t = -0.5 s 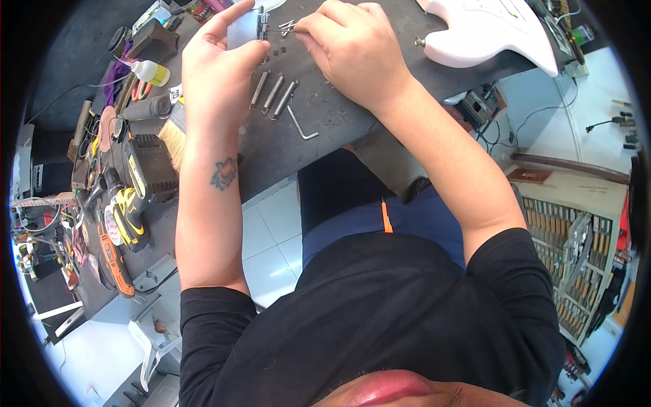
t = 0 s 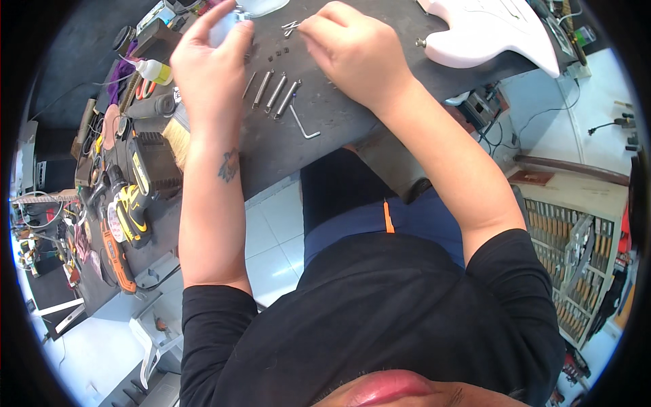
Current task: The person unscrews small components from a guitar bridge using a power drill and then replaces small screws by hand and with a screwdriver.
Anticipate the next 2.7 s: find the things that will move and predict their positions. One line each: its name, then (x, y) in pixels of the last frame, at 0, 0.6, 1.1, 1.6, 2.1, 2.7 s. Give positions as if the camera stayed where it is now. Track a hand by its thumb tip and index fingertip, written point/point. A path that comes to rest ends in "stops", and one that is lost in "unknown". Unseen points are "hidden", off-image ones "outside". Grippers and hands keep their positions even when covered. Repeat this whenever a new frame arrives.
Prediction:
chrome guitar bridge with block: (230, 23) (217, 34) (220, 32) (251, 19) (254, 23) (256, 26)
slim metal screwdriver: (328, 32) (378, 39) stops
left hand: (248, 22)/(232, 2) (191, 23)/(202, 4) (190, 21)/outside (243, 8)/outside (247, 14)/outside (248, 13)/outside
right hand: (316, 33)/(321, 32) (298, 41)/(297, 36) (298, 35)/(300, 32) (277, 32)/(276, 27) (276, 36)/(277, 33) (278, 30)/(281, 36)

